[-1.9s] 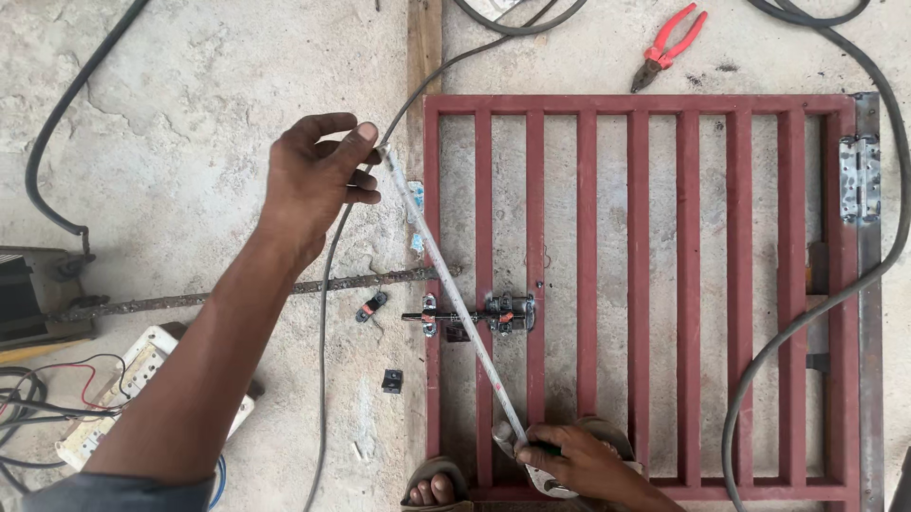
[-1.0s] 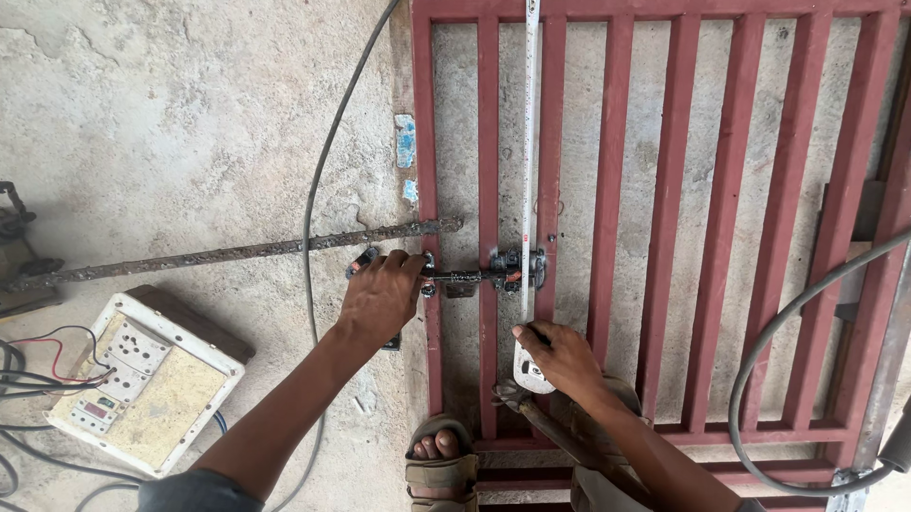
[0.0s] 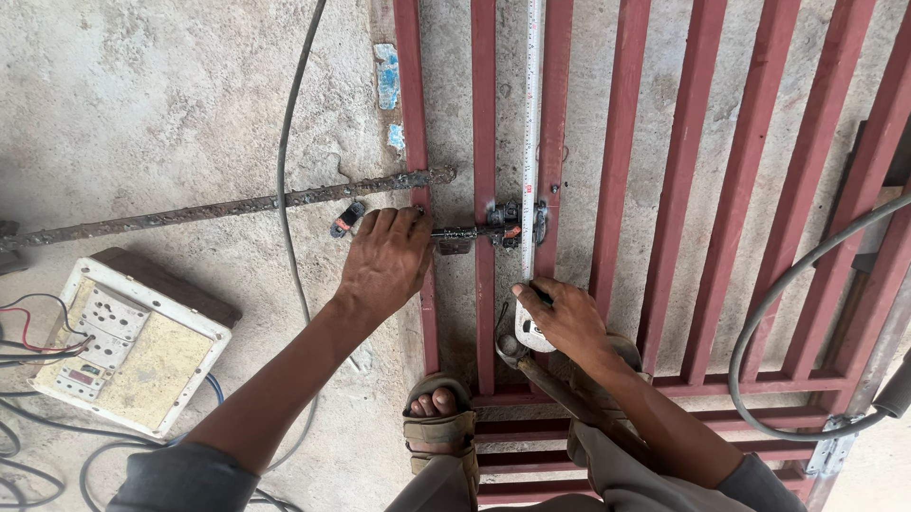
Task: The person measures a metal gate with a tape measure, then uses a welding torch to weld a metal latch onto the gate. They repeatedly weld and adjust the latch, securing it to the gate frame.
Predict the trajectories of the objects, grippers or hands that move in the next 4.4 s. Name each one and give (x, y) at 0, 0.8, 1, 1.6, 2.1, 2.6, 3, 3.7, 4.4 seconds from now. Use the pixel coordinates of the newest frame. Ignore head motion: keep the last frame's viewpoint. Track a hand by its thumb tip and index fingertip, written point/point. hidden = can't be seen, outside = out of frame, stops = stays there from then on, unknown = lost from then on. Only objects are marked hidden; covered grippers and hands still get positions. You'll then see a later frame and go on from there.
tape measure: (532, 326) (535, 329) (534, 329) (537, 330) (536, 331) (535, 334) (486, 338) (470, 326) (467, 331)
black sliding bolt latch: (467, 232) (446, 237) (443, 238) (500, 228) (517, 227) (517, 228) (485, 229) (495, 223) (498, 224)
left hand: (424, 242)/(426, 213) (492, 246)/(503, 232) (492, 247)/(504, 229) (480, 239)/(490, 213) (485, 246)/(495, 235) (487, 240)/(496, 224) (391, 248)/(396, 211) (431, 239)/(428, 214) (432, 240)/(428, 215)
right hand: (516, 292)/(535, 292) (519, 297)/(535, 309) (518, 298)/(533, 310) (520, 296)/(535, 303) (519, 298)/(534, 308) (519, 301)/(535, 313) (463, 303)/(478, 311) (448, 292)/(468, 306) (445, 300)/(460, 307)

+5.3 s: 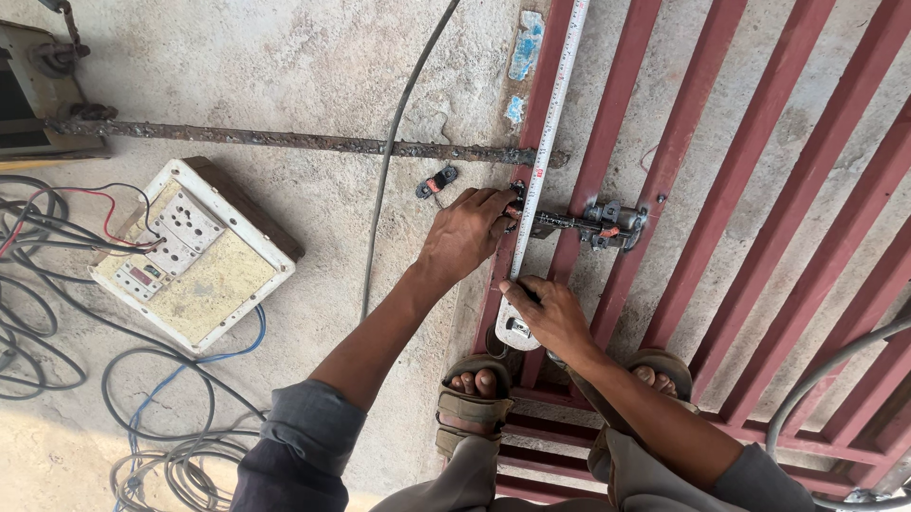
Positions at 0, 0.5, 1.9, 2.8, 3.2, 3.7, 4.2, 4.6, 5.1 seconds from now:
tape measure: (517, 323) (516, 323) (518, 323) (519, 322) (590, 339) (594, 340) (582, 339) (660, 336) (684, 362)
left hand: (510, 220)/(511, 192) (495, 213)/(490, 190) (491, 208)/(483, 195) (477, 205)/(471, 192) (509, 225)/(507, 203) (542, 230)/(547, 209) (514, 219)/(514, 204) (496, 207)/(478, 197) (517, 230)/(491, 215)
right hand: (502, 287)/(511, 300) (502, 286)/(511, 298) (504, 286)/(512, 301) (504, 286)/(513, 301) (573, 301)/(583, 310) (582, 310)/(594, 301) (580, 310)/(574, 298) (654, 302)/(690, 270) (681, 317)/(697, 306)

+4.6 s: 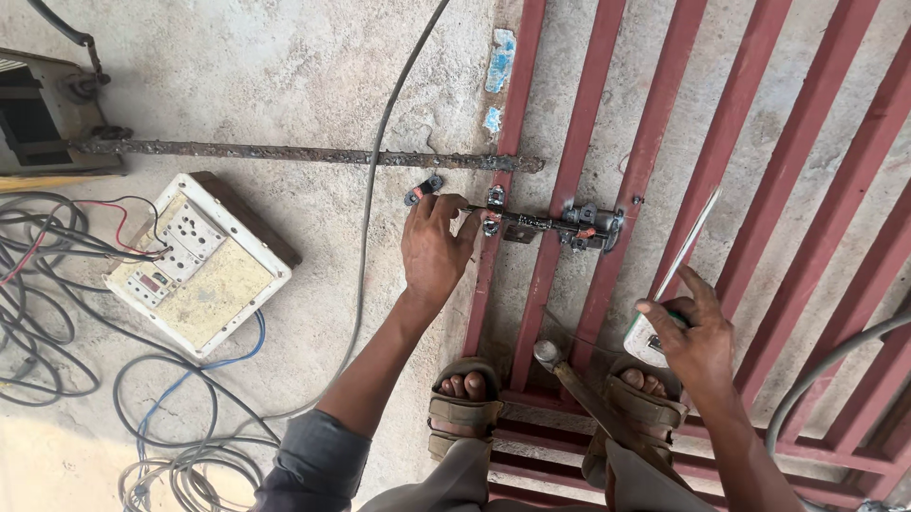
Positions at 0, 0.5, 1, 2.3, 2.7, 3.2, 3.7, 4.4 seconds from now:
tape measure: (649, 338) (680, 366) (683, 370) (682, 367) (679, 366) (680, 363) (732, 393) (734, 464)
black sliding bolt latch: (544, 223) (545, 219) (549, 219) (550, 217) (550, 217) (551, 216) (545, 219) (509, 214)
left hand: (480, 213)/(463, 204) (504, 235)/(479, 222) (508, 225)/(489, 212) (512, 223)/(493, 216) (511, 222)/(492, 216) (512, 222)/(494, 215) (491, 212)/(474, 214) (461, 205)/(455, 202)
right hand: (640, 305)/(677, 273) (673, 321)/(690, 311) (673, 324)/(687, 316) (671, 321)/(688, 317) (667, 319)/(686, 315) (669, 319)/(683, 314) (737, 345)/(739, 344) (807, 438)/(770, 443)

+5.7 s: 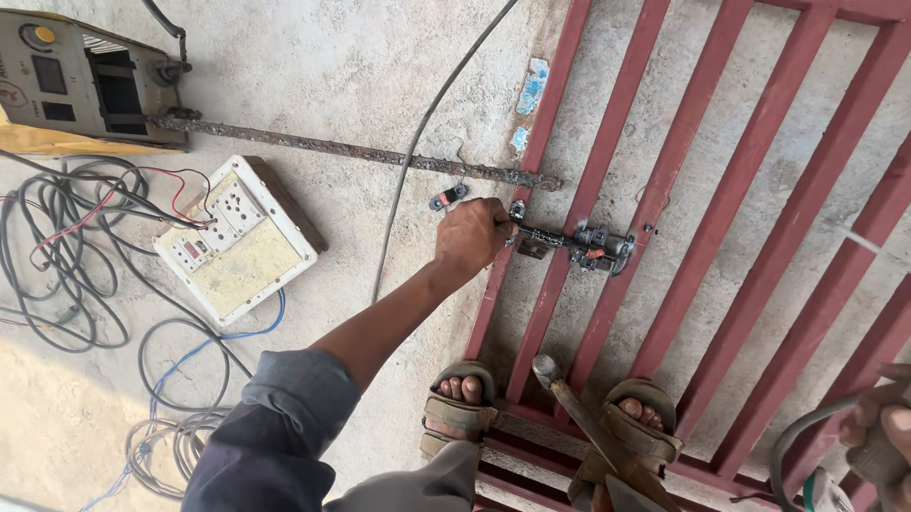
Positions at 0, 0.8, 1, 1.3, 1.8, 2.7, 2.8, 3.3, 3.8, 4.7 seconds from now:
welding electrode holder: (880, 438) (622, 238) (620, 235) (624, 228) (627, 252) (622, 267) (625, 265) (621, 270) (608, 276) (608, 278)
left hand: (513, 227)/(502, 225) (522, 233)/(506, 234) (518, 238)/(501, 245) (519, 234)/(504, 241) (522, 237)/(505, 242) (507, 245)/(501, 249) (524, 232)/(510, 237) stops
right hand: (905, 418)/(871, 379) (606, 249)/(626, 260) (603, 243)/(622, 253) (605, 240)/(614, 257) (601, 263)/(619, 268) (620, 265)/(603, 289) (626, 262)/(604, 288) (601, 276)/(600, 290) (584, 288)/(603, 309) (586, 289)/(601, 306)

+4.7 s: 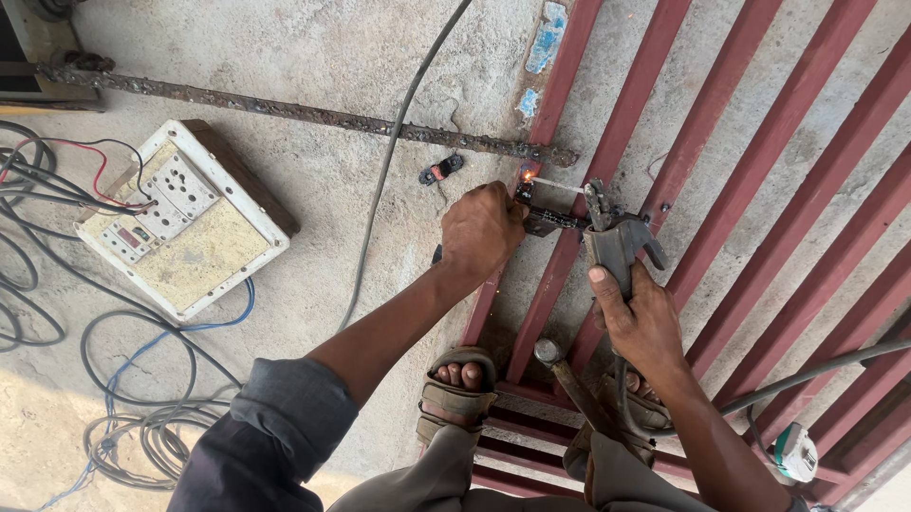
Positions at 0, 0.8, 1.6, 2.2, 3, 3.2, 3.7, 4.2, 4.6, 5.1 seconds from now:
black sliding bolt latch: (564, 219) (565, 221) (573, 221) (591, 216) stops
welding electrode holder: (612, 255) (615, 255) (670, 312) (551, 332) (541, 333) (538, 334) (550, 326) (541, 331) (534, 336) (540, 332)
left hand: (523, 210)/(504, 213) (511, 233)/(496, 213) (521, 208)/(506, 198) (548, 179)/(548, 155) (545, 171)/(551, 145) (547, 169)/(552, 136) (547, 167)/(549, 136) (546, 166)/(547, 139) stops
right hand: (595, 271)/(603, 283) (598, 270)/(603, 280) (648, 325)/(685, 324) (578, 345)/(604, 319) (568, 333)/(592, 302) (567, 333)/(592, 302) (571, 334)/(599, 303) stops

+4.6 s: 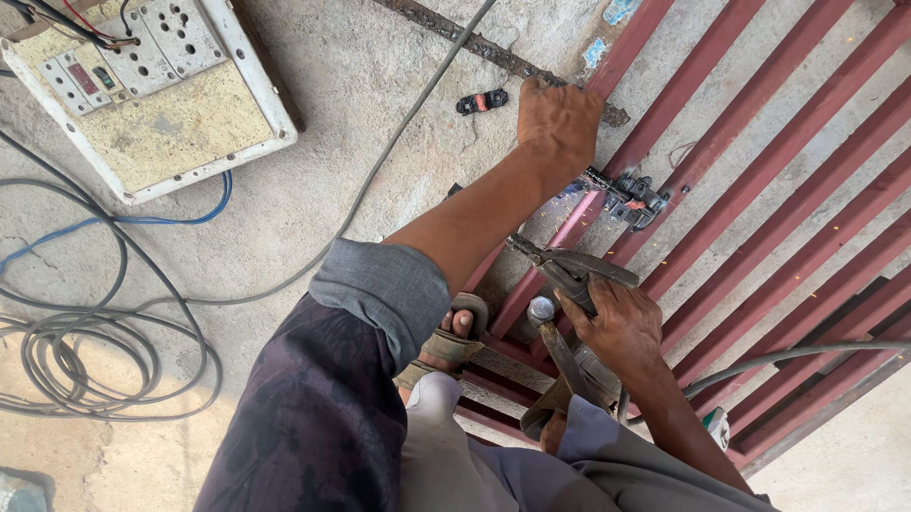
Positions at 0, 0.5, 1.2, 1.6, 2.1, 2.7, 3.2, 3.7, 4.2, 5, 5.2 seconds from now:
black sliding bolt latch: (606, 186) (605, 185) (602, 184) (585, 176) (585, 176) (567, 163) (585, 180) (594, 196) (601, 193) (608, 196) (608, 196)
welding electrode holder: (571, 277) (575, 276) (645, 312) (848, 484) hidden hidden (795, 464) stops
left hand: (575, 125)/(581, 103) (573, 124)/(578, 103) (568, 121)/(572, 95) (542, 216)/(527, 211) (544, 215)/(521, 207) (542, 246)/(529, 230) (556, 228)/(546, 241) (567, 241)/(567, 241) (582, 236)/(579, 233) (586, 244)/(582, 230) (586, 245)/(581, 233)
right hand: (561, 295)/(591, 271) (565, 295)/(596, 270) (617, 325)/(651, 321) (808, 473)/(824, 479) unknown

